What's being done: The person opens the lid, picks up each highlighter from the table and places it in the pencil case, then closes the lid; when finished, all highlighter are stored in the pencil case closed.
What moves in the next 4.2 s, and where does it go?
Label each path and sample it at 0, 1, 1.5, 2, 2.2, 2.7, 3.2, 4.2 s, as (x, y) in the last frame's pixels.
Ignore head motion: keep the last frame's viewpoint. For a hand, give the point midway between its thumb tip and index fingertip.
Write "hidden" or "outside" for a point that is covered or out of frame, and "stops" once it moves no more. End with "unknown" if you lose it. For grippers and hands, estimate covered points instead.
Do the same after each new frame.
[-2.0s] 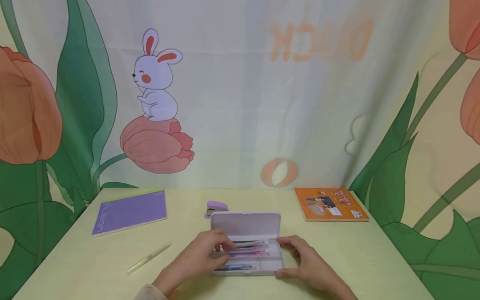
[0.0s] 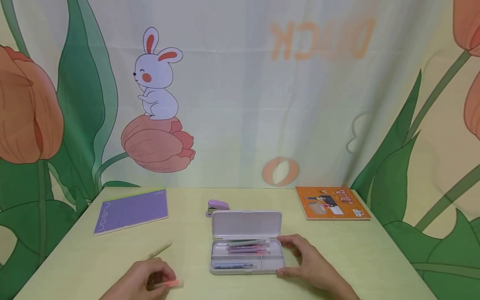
orange highlighter: (165, 285) (221, 249) (245, 254) (239, 260) stops
yellow highlighter: (155, 254) (155, 254) (155, 254) (155, 254) (155, 254) (155, 254) (155, 254) (174, 248)
left hand: (179, 274) (226, 241) (248, 247) (241, 240) (230, 231) (191, 226) (172, 241) (184, 240)

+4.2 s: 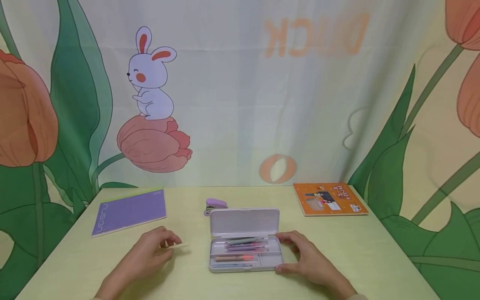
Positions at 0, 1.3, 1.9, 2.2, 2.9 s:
yellow highlighter: (171, 247) (241, 260) (235, 261) stops
left hand: (183, 240) (240, 244) (216, 234) (216, 233) (218, 243)

